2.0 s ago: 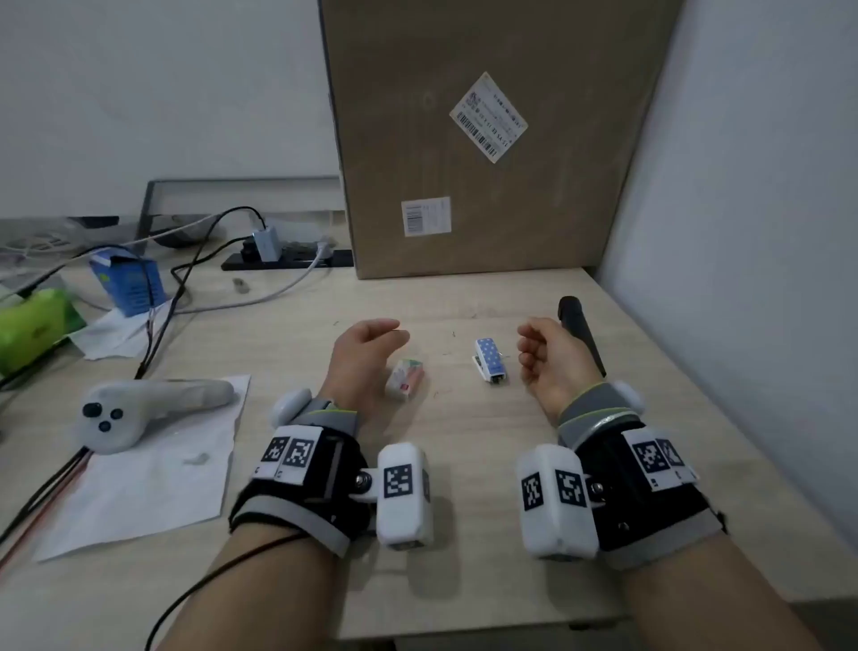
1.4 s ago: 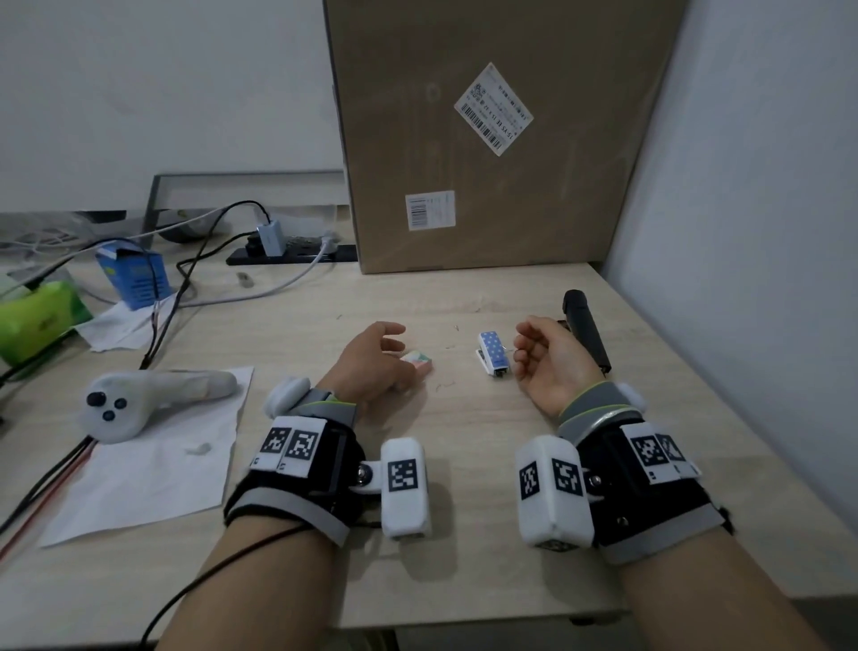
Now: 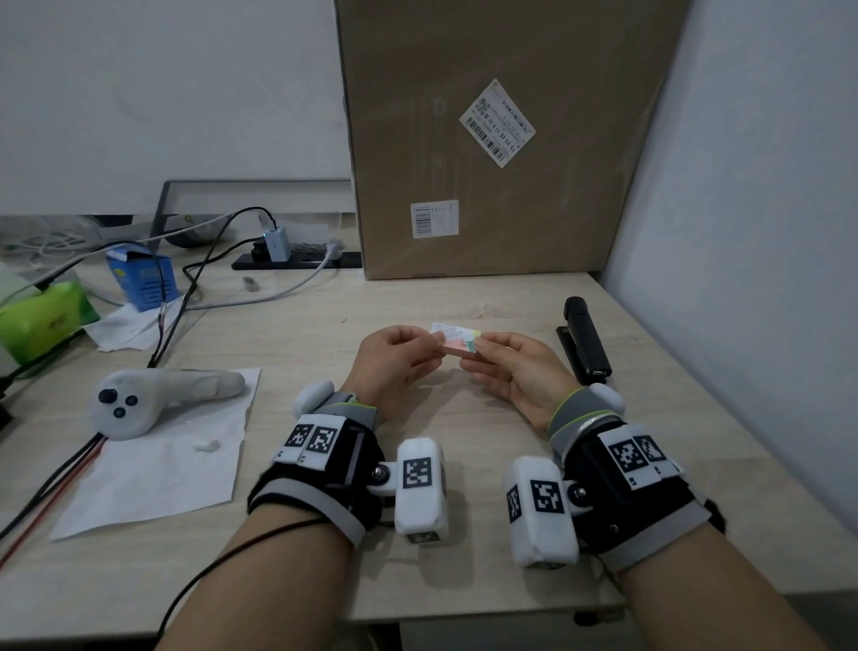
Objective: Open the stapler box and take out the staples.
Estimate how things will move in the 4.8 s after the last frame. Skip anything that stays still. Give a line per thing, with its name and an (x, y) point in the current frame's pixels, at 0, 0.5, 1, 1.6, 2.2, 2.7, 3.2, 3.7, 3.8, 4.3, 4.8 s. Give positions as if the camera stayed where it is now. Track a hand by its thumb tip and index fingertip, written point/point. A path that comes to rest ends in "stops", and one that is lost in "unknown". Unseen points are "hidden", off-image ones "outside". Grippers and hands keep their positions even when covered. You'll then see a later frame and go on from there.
small staple box: (456, 340) (456, 341) (454, 342) (449, 342) (447, 341) (448, 341) (428, 331) (427, 332) (428, 332) (450, 336) (457, 342)
strip of staples: hidden hidden hidden hidden hidden (474, 343) (473, 340) (461, 396) stops
left hand: (442, 335)/(435, 340) (436, 335)/(437, 343) (442, 336)/(439, 327) (439, 336)/(434, 327) (438, 335)/(434, 326) (439, 334)/(434, 326) (414, 327)/(408, 321) (413, 327)/(408, 320) (413, 327)/(410, 320) (435, 330)/(429, 321) (446, 339)/(440, 328)
right hand: (475, 339)/(474, 337) (478, 340)/(475, 340) (492, 344)/(479, 334) (476, 349)/(473, 340) (479, 353)/(483, 353) (480, 349)/(478, 335) (477, 342)/(481, 344) (467, 369)/(463, 368) (480, 342)/(475, 343) (493, 331)/(482, 319) (484, 339)/(486, 333)

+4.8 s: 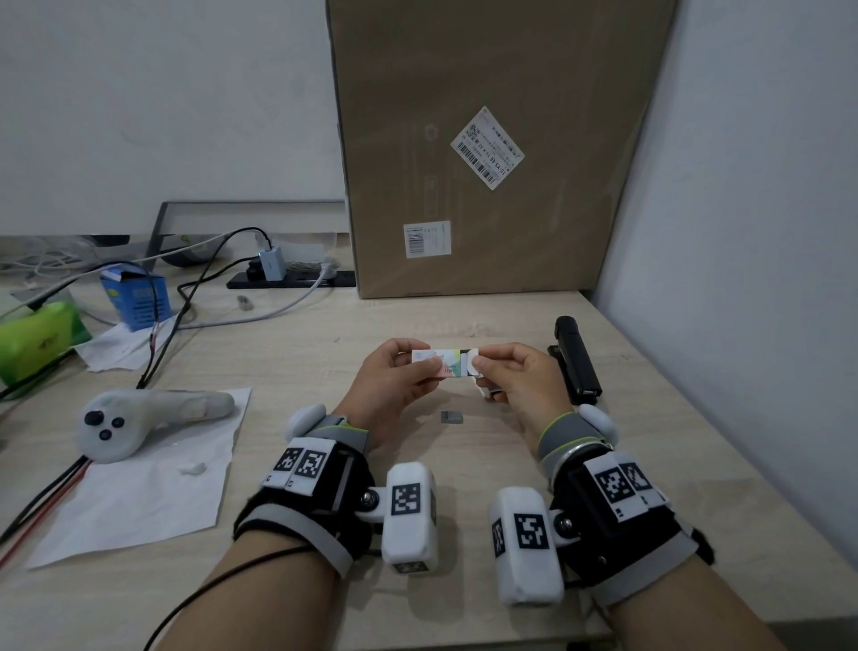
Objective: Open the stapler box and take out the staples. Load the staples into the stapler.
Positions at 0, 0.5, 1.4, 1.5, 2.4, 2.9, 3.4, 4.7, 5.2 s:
small staple box: (446, 362) (445, 367) (432, 349) (431, 349) (410, 386) (412, 395) stops
blue and white mini stapler: (485, 384) (485, 384) hidden hidden (486, 375) (468, 348) (456, 360) (461, 373) (470, 360)
left hand: (437, 359)/(430, 348) (439, 362)/(430, 354) (430, 346)/(428, 343) (430, 346)/(427, 343) (401, 366)/(395, 371) (414, 337)/(416, 339) (461, 366)/(455, 362) (462, 375)/(456, 373) (446, 370)/(429, 362)
right hand: (474, 359)/(476, 353) (472, 363)/(476, 359) (459, 340)/(445, 329) (463, 338)/(457, 333) (477, 387)/(492, 358) (483, 361)/(478, 335) (448, 364)/(455, 345) (456, 354)/(453, 355) (496, 332)/(484, 341)

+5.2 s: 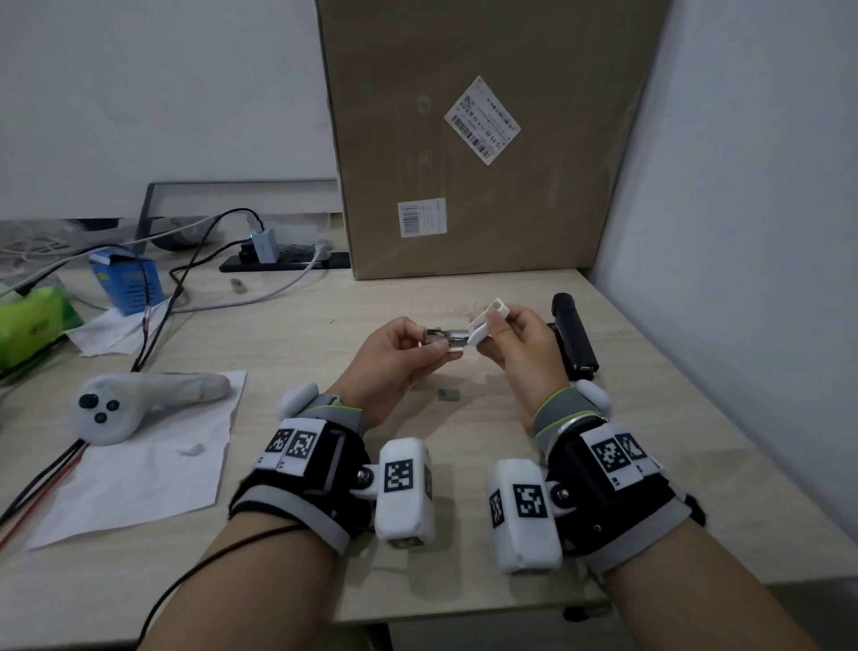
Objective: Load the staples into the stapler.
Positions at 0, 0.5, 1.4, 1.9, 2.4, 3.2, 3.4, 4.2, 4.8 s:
blue and white mini stapler: (465, 333) (441, 315) (441, 321) (442, 339) (450, 351) (447, 352) (449, 353) (448, 338) (449, 338)
left hand: (442, 347)/(425, 340) (420, 323)/(408, 321) (421, 325)/(409, 318) (434, 345)/(428, 335) (450, 365)/(449, 348) (453, 367)/(459, 346) (453, 367)/(462, 347) (443, 350)/(451, 324) (446, 350)/(458, 331)
right hand: (492, 308)/(480, 318) (476, 329)/(477, 330) (451, 388)/(449, 381) (463, 337)/(454, 315) (460, 340)/(461, 331) (452, 353)/(455, 348) (451, 355)/(456, 347) (452, 339)/(446, 323) (452, 338)/(451, 338)

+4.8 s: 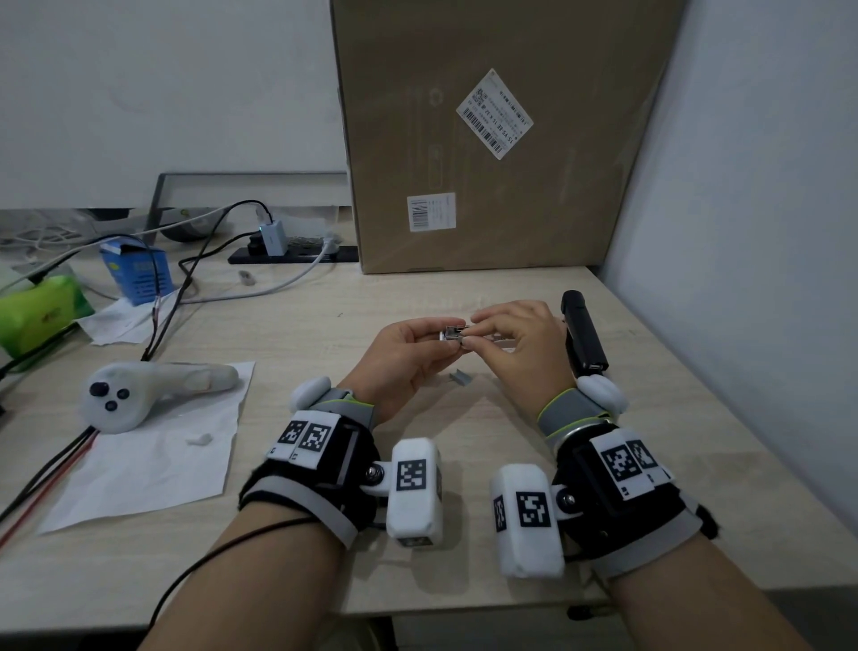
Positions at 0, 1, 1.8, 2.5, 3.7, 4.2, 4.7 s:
left hand: (455, 346)/(467, 327) (459, 354)/(471, 334) (457, 336)/(476, 332) (452, 341)/(467, 323) (454, 333)/(474, 322) (446, 324)/(463, 335) (441, 335)/(459, 344)
right hand: (461, 334)/(460, 334) (467, 339)/(457, 324) (462, 345)/(455, 321) (464, 331)/(461, 328) (481, 317)/(474, 302) (466, 335)/(459, 320) (460, 342)/(455, 329)

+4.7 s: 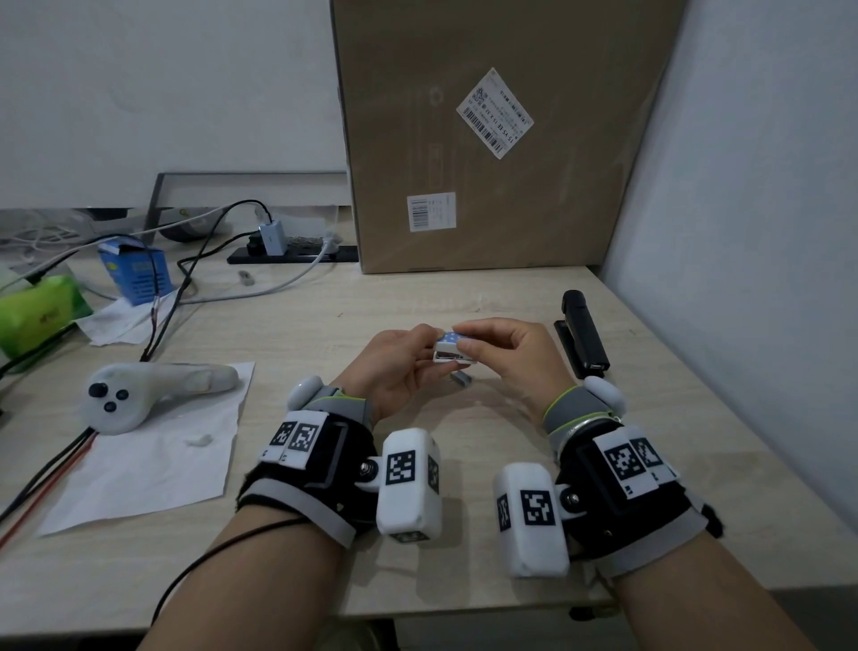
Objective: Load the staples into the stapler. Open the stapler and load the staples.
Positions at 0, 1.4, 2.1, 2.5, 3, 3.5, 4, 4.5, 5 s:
blue and white mini stapler: (452, 348) (496, 347) stops
large black stapler: (582, 332) (582, 332) (569, 305) (482, 306) (489, 345) (524, 341) (517, 300) (561, 302) (574, 304)
strip of staples: (461, 378) (461, 378) (461, 378) (461, 378) (461, 378) (461, 378) (461, 378) (461, 378) (472, 363)
left hand: (442, 335)/(460, 344) (400, 316)/(411, 319) (416, 315)/(425, 318) (437, 309)/(437, 291) (462, 337)/(470, 334) (452, 331)/(457, 331) (419, 303)/(424, 301) (442, 312)/(438, 295) (470, 380)/(474, 361)
right hand: (461, 342)/(456, 329) (487, 354)/(512, 345) (580, 324)/(585, 312) (497, 319)/(489, 292) (464, 335)/(474, 325) (561, 274)/(546, 287) (567, 281)/(550, 289) (602, 302)/(580, 303) (610, 307)/(585, 306)

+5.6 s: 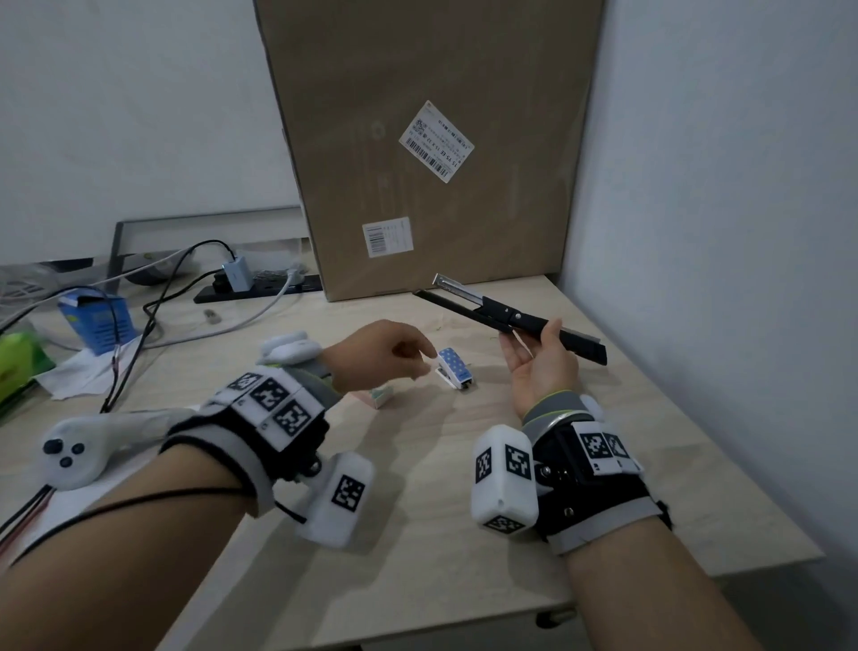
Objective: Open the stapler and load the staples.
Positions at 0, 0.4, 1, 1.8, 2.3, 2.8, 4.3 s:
large black stapler: (512, 319) (480, 328) (462, 332) (464, 331) (464, 330) (459, 328) (466, 356)
strip of staples: (436, 364) (382, 305) (382, 329) (381, 333) (382, 331) (379, 325) (412, 345)
left hand: (425, 365)/(431, 359) (373, 305)/(373, 294) (378, 330)/(381, 320) (372, 334)/(381, 330) (376, 336)/(381, 326) (392, 353)/(398, 334) (426, 360)/(433, 352)
right hand: (550, 315)/(530, 319) (516, 310)/(500, 315) (497, 310)/(484, 311) (498, 309)/(485, 308) (500, 309)/(488, 309) (500, 308)/(486, 308) (419, 342)/(423, 345)

